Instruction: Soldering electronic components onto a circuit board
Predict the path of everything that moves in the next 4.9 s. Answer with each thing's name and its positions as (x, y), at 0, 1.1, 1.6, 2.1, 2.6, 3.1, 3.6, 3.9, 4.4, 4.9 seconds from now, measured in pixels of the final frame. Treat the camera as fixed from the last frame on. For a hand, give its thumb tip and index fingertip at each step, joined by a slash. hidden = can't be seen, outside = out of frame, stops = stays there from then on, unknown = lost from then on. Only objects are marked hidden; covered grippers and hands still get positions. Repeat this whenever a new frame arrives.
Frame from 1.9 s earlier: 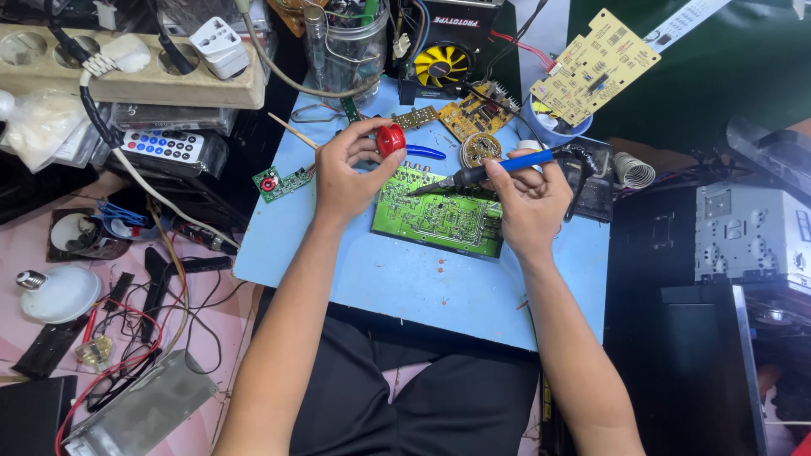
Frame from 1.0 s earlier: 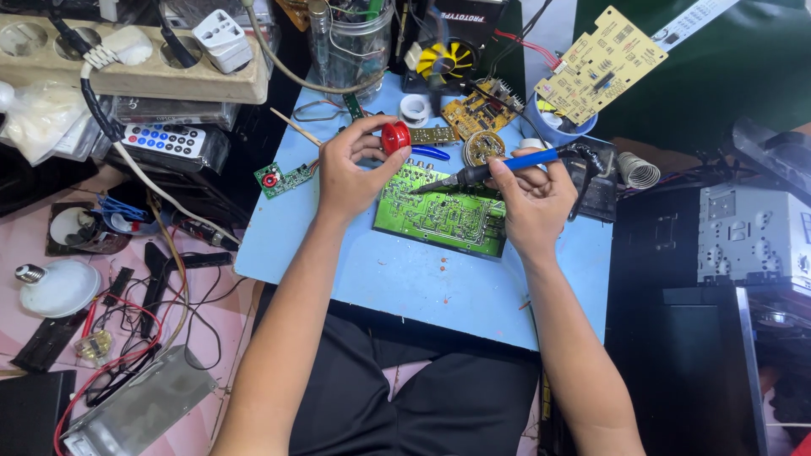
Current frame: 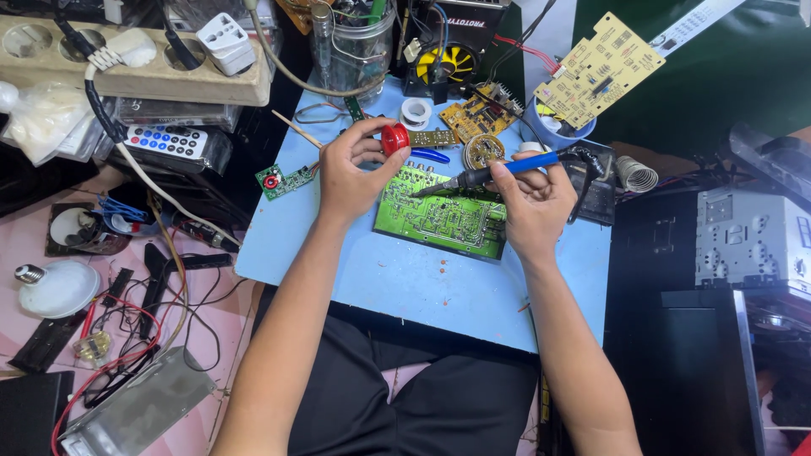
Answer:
red solder wire spool: (395, 139) (395, 139) (397, 140) (399, 143) (400, 144) (400, 143) (373, 127) stops
left hand: (405, 152)/(391, 124) (405, 153)/(390, 124) (407, 154)/(393, 126) (408, 158)/(396, 126) (409, 159)/(398, 129) (409, 158)/(396, 128) (387, 135)/(369, 111) stops

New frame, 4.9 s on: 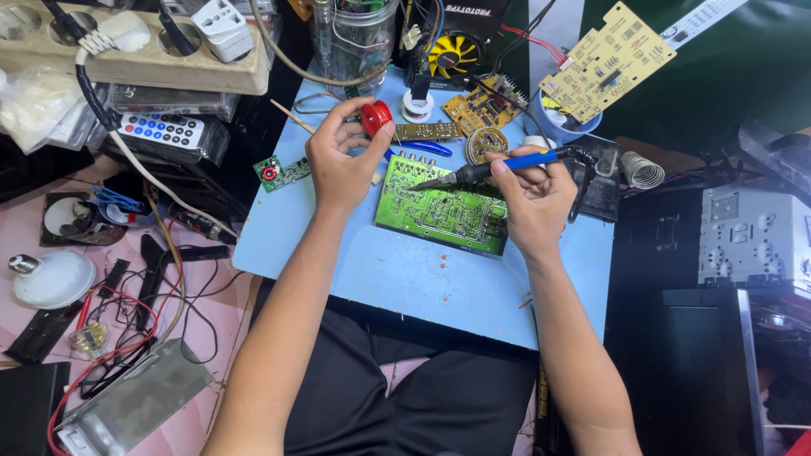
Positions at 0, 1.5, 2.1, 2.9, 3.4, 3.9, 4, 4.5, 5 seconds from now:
blue soldering iron: (508, 163) (514, 166) (513, 166) (515, 166) (537, 155) (557, 152) (558, 152) (553, 157) (549, 157)
right hand: (496, 164)/(513, 154) (501, 164)/(521, 156) (500, 163)/(520, 157) (504, 163)/(523, 155) (530, 149)/(547, 142) (564, 143)/(572, 138) (566, 144)/(574, 139) (567, 147)/(564, 144) (565, 147)/(556, 145)

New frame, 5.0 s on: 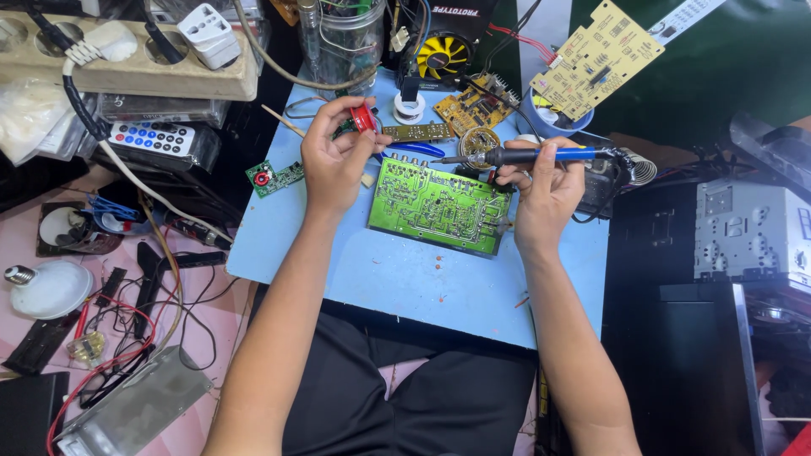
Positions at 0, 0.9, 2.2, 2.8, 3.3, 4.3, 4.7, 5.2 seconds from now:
red solder wire spool: (362, 119) (366, 120) (348, 123) (344, 124) (354, 131) (362, 137) stops
blue soldering iron: (539, 156) (530, 156) (493, 119) (496, 147) (482, 153) (472, 157) stops
left hand: (372, 130)/(364, 102) (381, 137)/(364, 107) (361, 139)/(340, 113) (359, 137)/(336, 110) (365, 147)/(346, 116) (371, 154)/(354, 122) stops
right hand: (555, 146)/(546, 143) (541, 147)/(536, 146) (481, 126)/(492, 109) (483, 142)/(494, 135) (466, 147)/(473, 144) (454, 149)/(463, 147) stops

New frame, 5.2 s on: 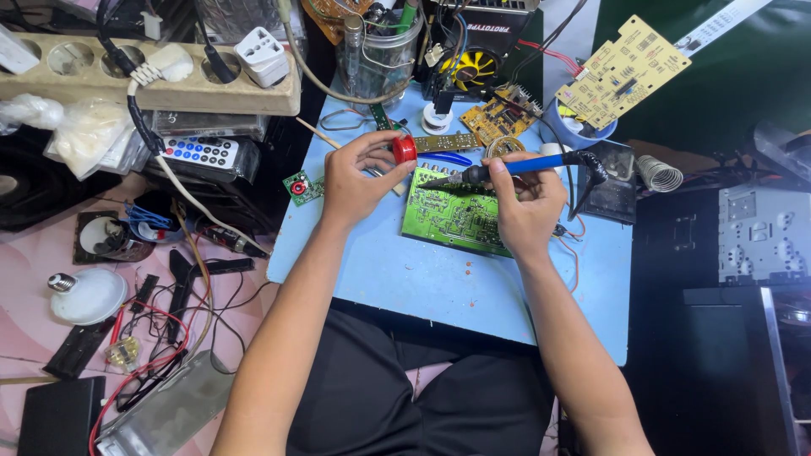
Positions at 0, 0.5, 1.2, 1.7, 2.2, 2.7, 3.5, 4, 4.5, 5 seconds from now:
red solder wire spool: (404, 149) (404, 150) (403, 148) (403, 148) (403, 148) (404, 149) (403, 148) (391, 137) (390, 135) (396, 144)
blue soldering iron: (511, 167) (511, 168) (510, 167) (511, 165) (510, 169) (509, 174) (512, 176) (534, 169) (539, 158) (520, 167)
left hand: (412, 166)/(398, 136) (413, 167)/(398, 137) (411, 165)/(397, 135) (411, 164)/(397, 135) (411, 164)/(397, 135) (412, 164)/(397, 135) (411, 163)/(396, 134) (401, 149)/(387, 120) (392, 143)/(386, 122) (405, 154)/(394, 135)
right hand: (494, 163)/(502, 161) (496, 162)/(503, 161) (493, 162)/(501, 159) (493, 162)/(506, 158) (495, 162)/(502, 160) (497, 166)/(505, 163) (499, 169)/(509, 168) (523, 156)/(531, 160) (531, 149)/(538, 149) (509, 158)/(514, 157)

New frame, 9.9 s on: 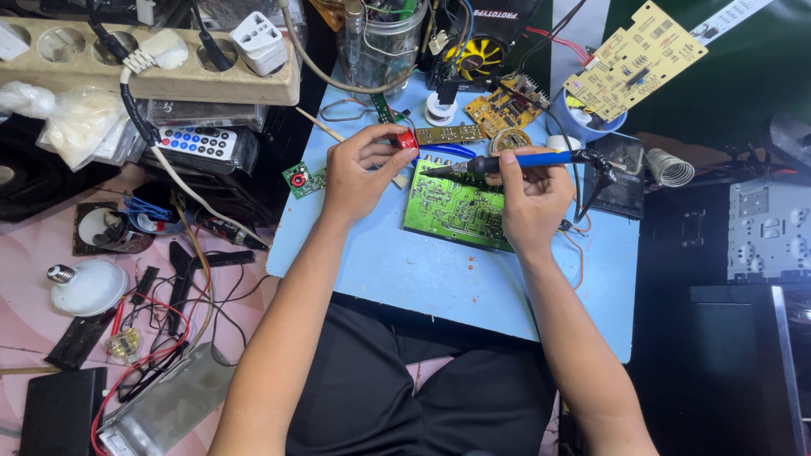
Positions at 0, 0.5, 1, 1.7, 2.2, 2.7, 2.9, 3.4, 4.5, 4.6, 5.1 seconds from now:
red solder wire spool: (407, 141) (407, 140) (408, 141) (409, 141) (402, 136) (396, 133) (398, 141) (398, 138) (397, 141) (398, 138) (390, 130)
blue soldering iron: (520, 162) (520, 165) (521, 167) (525, 165) (538, 162) stops
left hand: (414, 151)/(402, 131) (415, 152)/(403, 132) (415, 152)/(403, 132) (417, 153)/(403, 132) (406, 151)/(397, 125) (401, 149)/(394, 125) (398, 146)/(397, 131) (396, 144)/(392, 134) (395, 139)/(397, 117) (395, 140)/(396, 116) (393, 139)/(388, 124)
right hand: (506, 152)/(510, 153) (504, 155)/(509, 156) (507, 157)/(515, 159) (512, 158)/(519, 157) (528, 150)/(536, 154) stops

